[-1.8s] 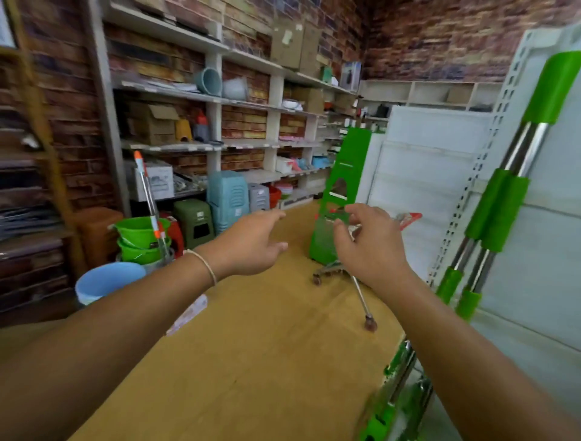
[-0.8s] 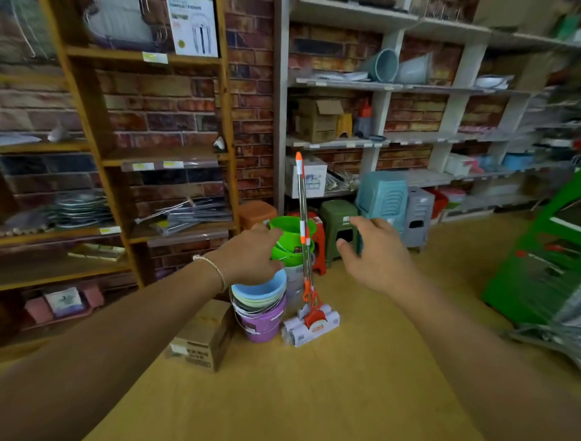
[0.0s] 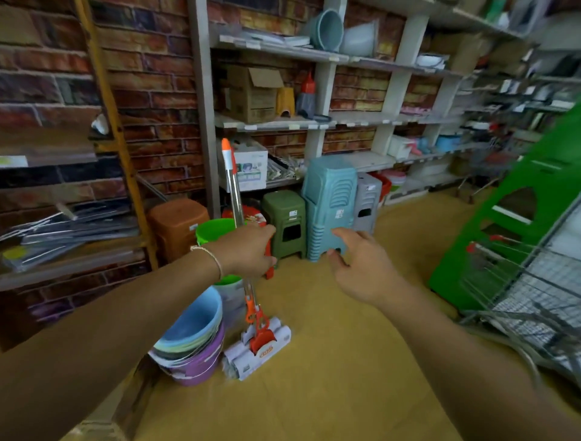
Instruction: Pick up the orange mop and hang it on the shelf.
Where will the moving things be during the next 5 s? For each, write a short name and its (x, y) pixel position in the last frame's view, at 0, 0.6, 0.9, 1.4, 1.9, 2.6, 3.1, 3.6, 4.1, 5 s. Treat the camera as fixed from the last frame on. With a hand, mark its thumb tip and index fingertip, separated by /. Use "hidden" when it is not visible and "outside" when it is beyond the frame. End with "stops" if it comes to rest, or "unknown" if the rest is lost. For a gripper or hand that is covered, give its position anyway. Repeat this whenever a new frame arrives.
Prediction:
mop with red-orange grip: (247, 268) (247, 268) (247, 268) (247, 268) (247, 268) (247, 268) (248, 269) (258, 273) (256, 271) (255, 315)
left hand: (277, 260)/(271, 234) (312, 206)/(308, 194) (318, 197)/(316, 187) (302, 199)/(293, 194) (251, 211)/(245, 209) (247, 223)/(240, 221) (260, 221)/(250, 222) (270, 218)/(272, 220) (275, 219)/(270, 223) (267, 259)/(266, 258)
right hand: (329, 251)/(335, 229) (339, 181)/(344, 170) (344, 175)/(347, 166) (319, 180)/(316, 176) (276, 189)/(273, 187) (238, 186)/(240, 183) (247, 187)/(246, 189) (267, 190)/(267, 192) (271, 191)/(269, 196) (249, 235)/(250, 236)

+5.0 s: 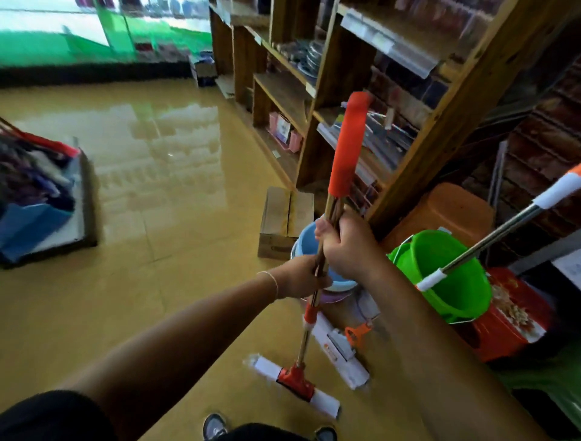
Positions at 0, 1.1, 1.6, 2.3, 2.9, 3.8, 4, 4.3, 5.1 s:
mop with red-orange grip: (310, 312) (134, 200) (68, 170) outside outside outside outside hidden hidden
left hand: (328, 281)/(328, 279) (115, 142)/(115, 149) (32, 104)/(30, 108) outside outside unknown
right hand: (316, 220)/(319, 224) (25, 70)/(31, 69) outside outside outside unknown

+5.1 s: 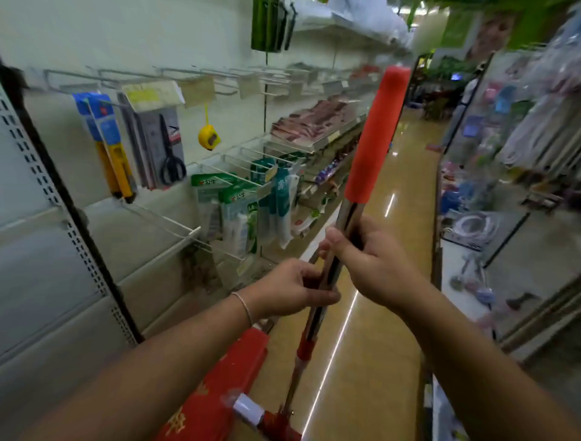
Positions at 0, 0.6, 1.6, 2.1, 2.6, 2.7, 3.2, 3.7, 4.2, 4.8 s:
mop with red-orange grip: (306, 347) (251, 308) (169, 283) (126, 266) (112, 249) (110, 244) (75, 175) (54, 169) (43, 181) (43, 203)
left hand: (341, 294)/(329, 299) (256, 238)/(247, 239) (163, 187)/(151, 195) (115, 150)/(109, 145) (89, 111)/(81, 107) (92, 108)/(79, 107) (71, 91)/(64, 77) (13, 63)/(13, 34) outside outside
right hand: (325, 229)/(326, 234) (219, 173)/(222, 183) (109, 115)/(112, 125) (30, 41)/(35, 55) outside outside outside outside outside outside

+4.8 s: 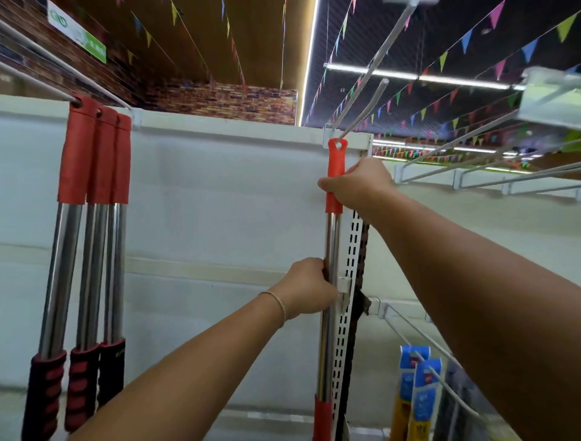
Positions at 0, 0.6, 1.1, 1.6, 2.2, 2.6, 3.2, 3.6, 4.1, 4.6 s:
left hand: (332, 290)/(331, 284) (329, 283)/(325, 279) (329, 279)/(323, 279) (248, 384)/(243, 353) outside unknown
right hand: (317, 178)/(340, 180) (317, 176)/(340, 182) (320, 182)/(336, 185) (331, 214)/(329, 208) (58, 284)/(45, 283) unknown

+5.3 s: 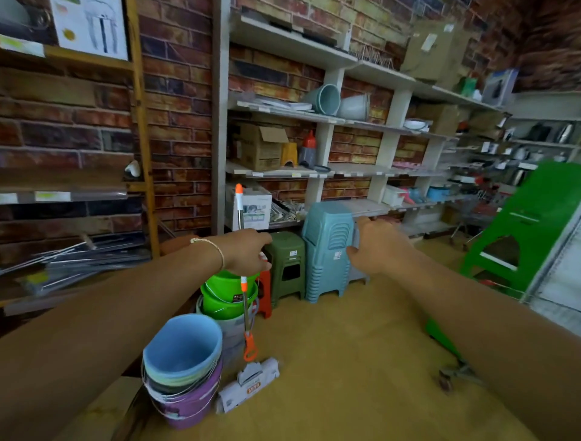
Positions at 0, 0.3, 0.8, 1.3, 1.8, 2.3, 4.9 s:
mop with orange-and-white grip: (243, 282) (243, 282) (243, 282) (243, 282) (243, 282) (243, 282) (291, 282)
left hand: (271, 264)/(268, 241) (295, 224)/(290, 208) (297, 210)/(293, 198) (280, 181)/(278, 175) (251, 182)/(242, 178) (241, 203)/(231, 207) unknown
right hand: (345, 247)/(358, 227) (357, 212)/(366, 198) (339, 205)/(346, 198) (312, 191)/(318, 185) (264, 202)/(266, 199) (244, 225)/(237, 222) (286, 213)/(279, 215)

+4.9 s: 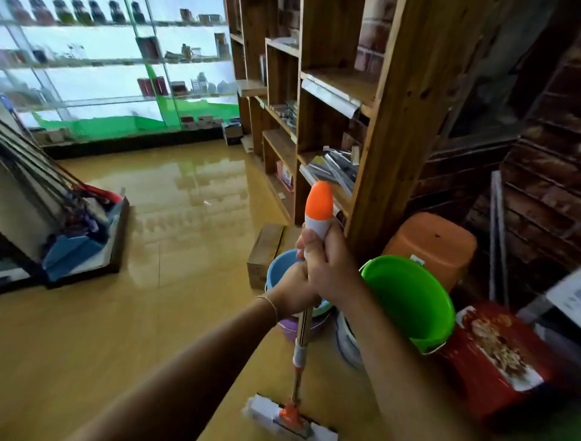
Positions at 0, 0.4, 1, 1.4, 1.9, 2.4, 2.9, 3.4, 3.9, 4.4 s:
mop with orange-and-white grip: (300, 355) (243, 348) (123, 301) (47, 276) (15, 236) (1, 209) outside outside outside outside
right hand: (301, 230)/(304, 224) (190, 211)/(196, 207) outside outside outside outside outside outside outside outside

